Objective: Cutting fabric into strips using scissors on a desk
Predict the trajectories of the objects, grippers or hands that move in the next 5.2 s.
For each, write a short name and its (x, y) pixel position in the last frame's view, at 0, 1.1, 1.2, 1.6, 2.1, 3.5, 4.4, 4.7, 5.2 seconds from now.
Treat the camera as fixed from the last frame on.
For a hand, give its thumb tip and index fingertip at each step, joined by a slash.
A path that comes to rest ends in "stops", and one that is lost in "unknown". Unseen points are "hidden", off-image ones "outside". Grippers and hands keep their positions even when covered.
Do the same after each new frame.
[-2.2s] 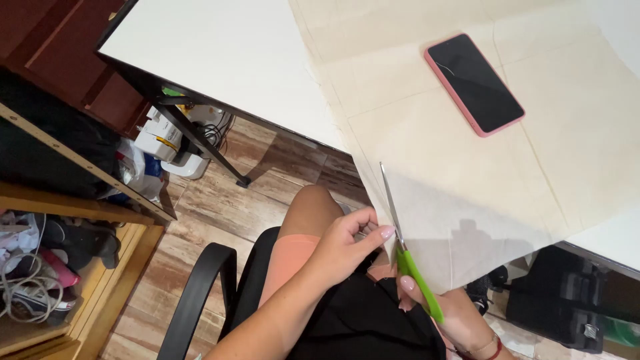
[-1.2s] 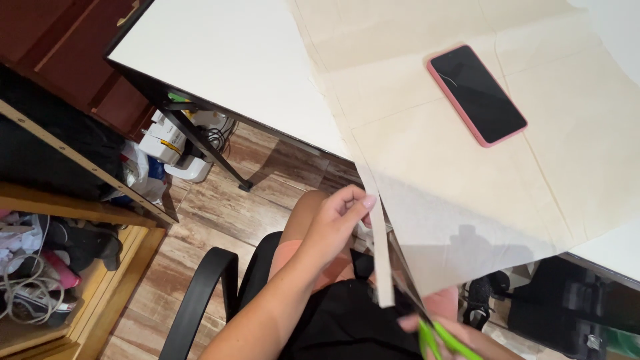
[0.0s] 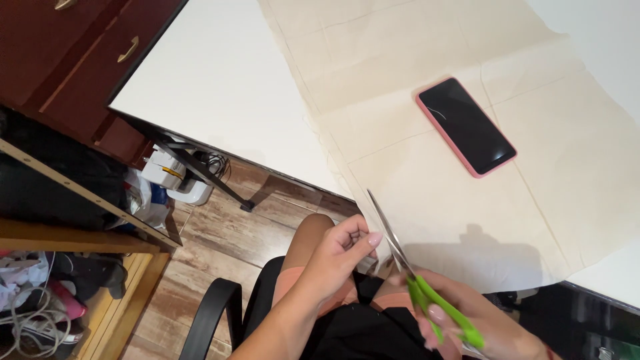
green-handled scissors: (410, 273) (388, 250) (387, 249) (377, 220) (374, 222) (356, 186) (346, 162) (360, 183) (485, 132)
cream fabric sheet: (450, 120) (434, 112) (433, 112) (432, 109) (431, 106) (418, 92) (417, 92) (418, 95) (420, 100)
phone in pink case: (465, 126) (465, 126) (465, 126) (465, 126) (465, 126) (465, 126) (465, 126) (465, 126) (452, 128)
narrow cream fabric strip: (376, 240) (367, 225) (366, 226) (365, 222) (361, 221) (352, 222) (353, 221) (350, 222) (324, 184)
left hand: (380, 235)/(376, 246) (373, 242)/(371, 249) (372, 241)/(367, 251) (371, 243)/(371, 247) (369, 248)/(366, 253) (361, 248)/(361, 254) (362, 257)/(361, 260) (358, 255)/(359, 252) (332, 208)/(339, 205)
right hand: (426, 307)/(389, 281) (387, 286)/(373, 263) (386, 284)/(373, 263) (377, 251)/(366, 246) (371, 254)/(360, 237) (354, 212)/(349, 213) (343, 185)/(343, 198) (366, 202)/(349, 201) (459, 175)/(490, 132)

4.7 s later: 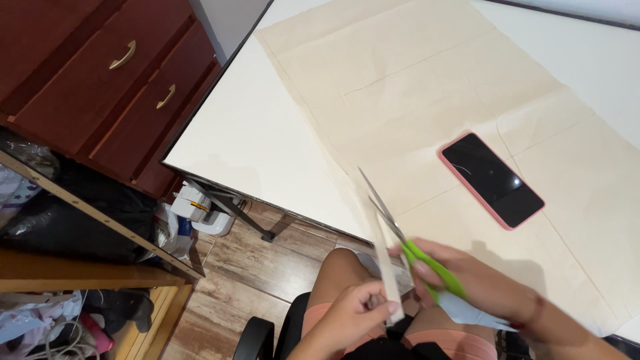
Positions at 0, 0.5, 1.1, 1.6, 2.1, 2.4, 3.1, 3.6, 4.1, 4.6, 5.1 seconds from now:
green-handled scissors: (402, 240) (520, 187) (535, 215) (482, 161) (500, 188) (481, 352) (426, 304) (419, 295) (417, 295) (409, 271) (406, 270)
cream fabric sheet: (450, 150) (453, 154) (481, 180) (501, 207) (493, 216) (509, 216) stops
phone in pink case: (491, 180) (487, 183) (518, 220) (465, 173) (472, 164) stops
narrow cream fabric strip: (388, 272) (362, 235) (401, 288) (424, 338) (397, 304) (397, 292) (402, 276) (401, 274) (400, 276) (397, 275) (394, 273)
left hand: (397, 307)/(399, 304) (372, 261)/(376, 254) (439, 318)/(442, 295) outside/(473, 340) (403, 284)/(406, 268) (400, 280)/(412, 278) (407, 281)/(402, 301) (408, 282)/(411, 300) (407, 285)/(403, 304) (405, 290)/(413, 297) (402, 292)/(410, 302)
right hand: (411, 261)/(390, 256) (497, 229)/(524, 186) (529, 247)/(551, 217) (469, 202)/(499, 162) (477, 235)/(498, 183) outside/(464, 355) (439, 339)/(411, 318) (426, 328)/(409, 313) (421, 331)/(409, 310) (408, 303)/(400, 291) (406, 298)/(394, 290)

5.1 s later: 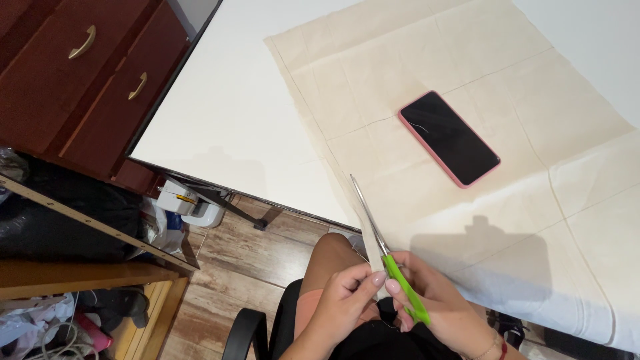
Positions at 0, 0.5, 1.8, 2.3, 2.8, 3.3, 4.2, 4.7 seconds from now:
green-handled scissors: (385, 252) (379, 235) (363, 196) (360, 194) (349, 164) (344, 158) (431, 241) (464, 135)
cream fabric sheet: (485, 188) (479, 189) (480, 187) (482, 186) (483, 185) (482, 183) (471, 165) (473, 173)
narrow cream fabric strip: (374, 256) (372, 255) (367, 250) (368, 251) (365, 248) (365, 247) (293, 216) (340, 223)
left hand: (382, 274)/(391, 284) (381, 275)/(388, 289) (377, 276)/(379, 292) (380, 279)/(370, 301) (379, 281)/(375, 298) (380, 280)/(371, 300) (287, 257)/(298, 264) (391, 269)/(396, 260)
right hand: (384, 281)/(375, 273) (378, 261)/(372, 264) (363, 215)/(356, 226) (357, 222)/(352, 220) (346, 180)/(344, 195) (338, 172)/(337, 185) (456, 277)/(430, 238) (442, 169)/(479, 135)

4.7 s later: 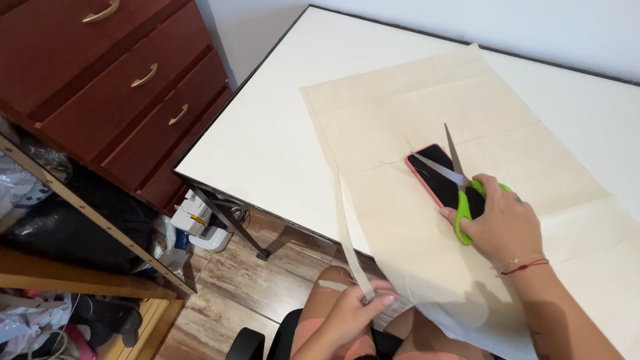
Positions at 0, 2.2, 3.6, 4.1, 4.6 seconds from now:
green-handled scissors: (464, 183) (434, 331) (381, 275) (378, 267) (375, 269)
cream fabric sheet: (470, 215) (475, 234) (465, 227) stops
phone in pink case: (447, 185) (404, 159) stops
narrow cream fabric strip: (349, 250) (359, 266) (368, 269) (367, 268) (363, 266)
left hand: (393, 298)/(398, 291) (364, 263)/(366, 279) (375, 279)/(375, 294) (357, 251)/(363, 276) (363, 254)/(356, 273)
right hand: (444, 210)/(477, 184) (457, 354)/(425, 344) (392, 297)/(377, 279) (382, 291)/(367, 288) (377, 298)/(365, 289)

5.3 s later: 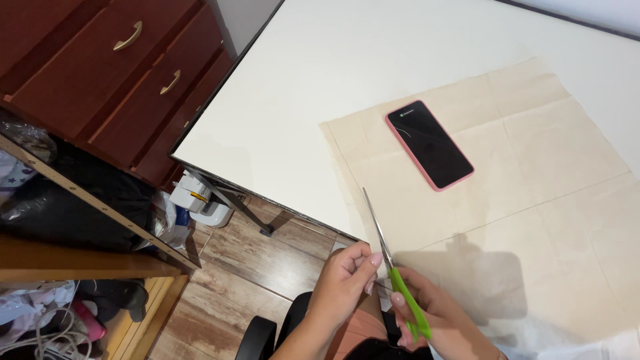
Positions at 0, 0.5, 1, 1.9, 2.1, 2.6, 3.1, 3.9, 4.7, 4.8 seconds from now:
green-handled scissors: (391, 264) (384, 239) (379, 237) (374, 214) (373, 215) (365, 188) (360, 187) (348, 157) (339, 150) (338, 141)
narrow cream fabric strip: (378, 260) (374, 246) (371, 247) (366, 242) (364, 239) (363, 233) (360, 232) (355, 226) stops
left hand: (381, 255)/(375, 275) (380, 255)/(376, 276) (374, 255)/(372, 278) (372, 260)/(365, 283) (369, 262)/(368, 281) (370, 264)/(366, 281) (369, 264)/(363, 282) (363, 263)/(361, 278) stops
right hand: (390, 295)/(378, 282) (385, 263)/(374, 263) (379, 263)/(369, 261) (374, 234)/(367, 243) (371, 237)/(364, 242) (365, 201)/(362, 217) (358, 202)/(355, 213) (345, 164)/(359, 191) (337, 158)/(346, 180) (334, 150)/(345, 172)

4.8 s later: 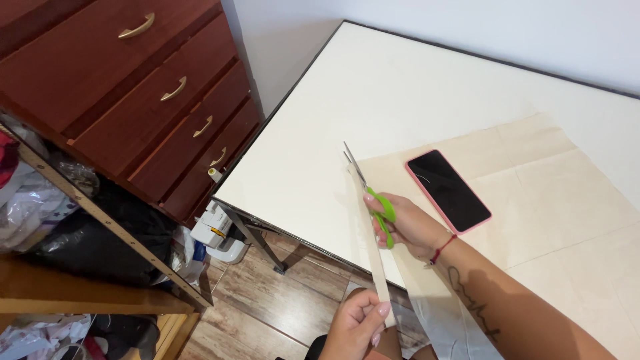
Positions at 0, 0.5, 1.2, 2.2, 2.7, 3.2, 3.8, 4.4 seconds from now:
green-handled scissors: (367, 188) (378, 186) (594, 271) stops
cream fabric sheet: (517, 265) (533, 272) stops
narrow cream fabric strip: (377, 265) (364, 271) outside outside outside outside hidden hidden
left hand: (388, 305)/(387, 319) (375, 313)/(381, 321) outside outside outside outside outside outside
right hand: (363, 195)/(373, 215) (378, 200)/(373, 199) outside/(561, 308) outside outside outside outside outside

